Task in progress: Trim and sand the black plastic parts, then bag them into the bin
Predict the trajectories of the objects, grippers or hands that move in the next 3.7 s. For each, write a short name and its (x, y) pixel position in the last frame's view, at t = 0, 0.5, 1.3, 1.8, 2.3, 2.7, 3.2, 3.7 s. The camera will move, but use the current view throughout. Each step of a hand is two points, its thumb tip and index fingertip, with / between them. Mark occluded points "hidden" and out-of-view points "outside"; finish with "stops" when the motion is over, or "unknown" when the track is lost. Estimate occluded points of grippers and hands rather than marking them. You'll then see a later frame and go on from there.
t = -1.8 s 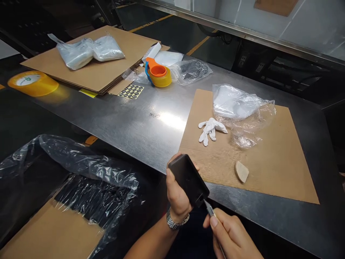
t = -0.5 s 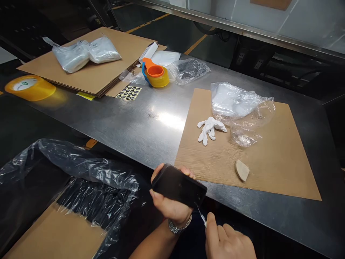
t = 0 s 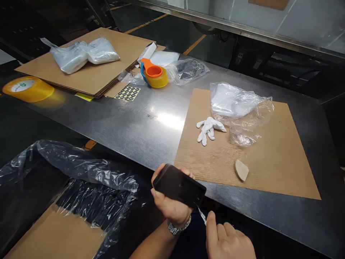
black plastic housing: (180, 186) (186, 184) (193, 182) (192, 184) (192, 181) (191, 179) (197, 183) (210, 192)
cream-handled utility knife: (206, 223) (214, 214) (211, 231) (211, 232) (212, 234) (234, 221) (215, 215) (220, 211)
right hand: (217, 223)/(210, 215) (226, 220)/(215, 205) (202, 227)/(203, 246) (203, 225)/(202, 244) (206, 224)/(201, 246) (225, 206)/(218, 216) (203, 214)/(199, 212) (207, 218)/(214, 218)

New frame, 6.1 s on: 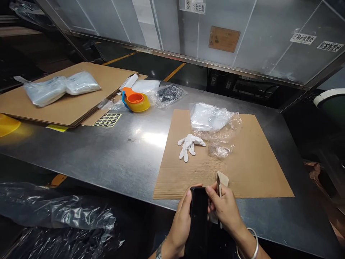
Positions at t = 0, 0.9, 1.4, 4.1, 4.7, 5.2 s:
black plastic housing: (198, 218) (207, 202) (206, 204) (203, 154) (197, 173) (197, 173)
cream-handled utility knife: (219, 196) (248, 172) stops
small clear plastic bag: hidden hidden hidden (220, 118) (225, 126) (204, 161)
left hand: (191, 191)/(202, 187) (206, 197)/(212, 183) (200, 230)/(211, 191) (200, 153)/(203, 151) (217, 127)/(224, 131) (194, 154)/(200, 156)
right hand: (207, 185)/(206, 195) (218, 175)/(210, 174) (220, 179)/(212, 176) (214, 120)/(216, 120) (214, 146)/(209, 147) (220, 148)/(215, 145)

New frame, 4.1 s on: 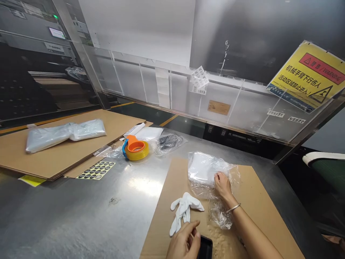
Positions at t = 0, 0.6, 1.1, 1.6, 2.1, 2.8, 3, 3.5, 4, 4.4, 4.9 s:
black plastic housing: (204, 250) outside outside outside outside outside outside outside outside outside outside
small clear plastic bag: (218, 171) (225, 193) (203, 250) (203, 230) (182, 207) (185, 246) (184, 253) outside outside outside outside
left hand: (198, 231)/(201, 224) (218, 197)/(225, 198) (191, 238)/(198, 238) (194, 226)/(193, 224) (174, 214)/(175, 208) (174, 240)/(176, 248) (169, 246)/(173, 255) (163, 254)/(164, 255) outside outside outside
right hand: (213, 174)/(214, 173) (215, 221)/(209, 223) (223, 229)/(216, 219) (221, 200)/(220, 209) (208, 176)/(208, 172) (199, 233)/(193, 217) (200, 254)/(194, 238) (193, 247)/(202, 252) outside outside outside

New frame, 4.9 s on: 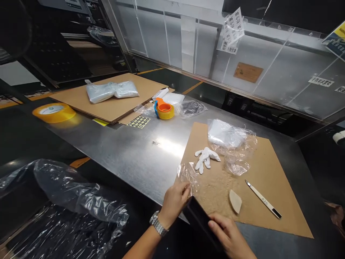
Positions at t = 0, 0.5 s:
black plastic housing: (203, 222) (201, 214)
left hand: (189, 187)/(193, 186) (186, 201)/(196, 190)
right hand: (211, 219)/(208, 227) (209, 211)/(207, 221)

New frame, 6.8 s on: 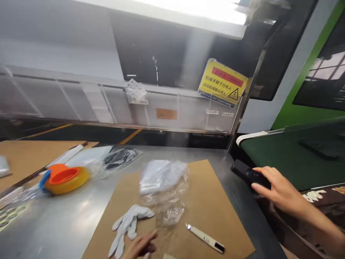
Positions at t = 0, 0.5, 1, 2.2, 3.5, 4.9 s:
black plastic housing: (250, 176) outside hidden outside outside outside
beige sanding pad: (168, 257) outside outside outside outside outside
right hand: (254, 182)/(253, 172) outside outside outside outside outside

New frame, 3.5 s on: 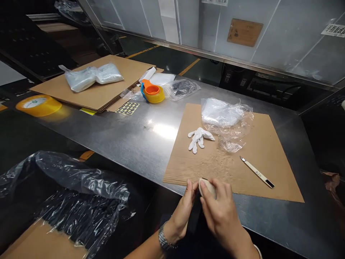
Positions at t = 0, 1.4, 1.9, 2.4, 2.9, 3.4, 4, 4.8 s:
black plastic housing: (196, 208) (202, 191) (205, 216) (206, 220) (206, 219) (206, 218) (196, 198) (184, 184)
cream-handled utility knife: (257, 173) (257, 173) (257, 173) (257, 173) (257, 173) (257, 173) (255, 170) (216, 217)
beige sanding pad: (208, 189) (233, 177) stops
left hand: (193, 179)/(208, 182) (205, 204)/(206, 181) (200, 194)/(217, 212) (200, 199)/(219, 216) (200, 199)/(218, 226) (200, 199)/(216, 233) (188, 180)/(209, 185) (175, 170)/(192, 167)
right hand: (205, 203)/(199, 185) (219, 192)/(219, 173) (222, 204)/(216, 192) (221, 207)/(217, 203) (220, 206)/(216, 201) (219, 203)/(218, 203) (249, 171)/(249, 169) (218, 220)/(210, 202)

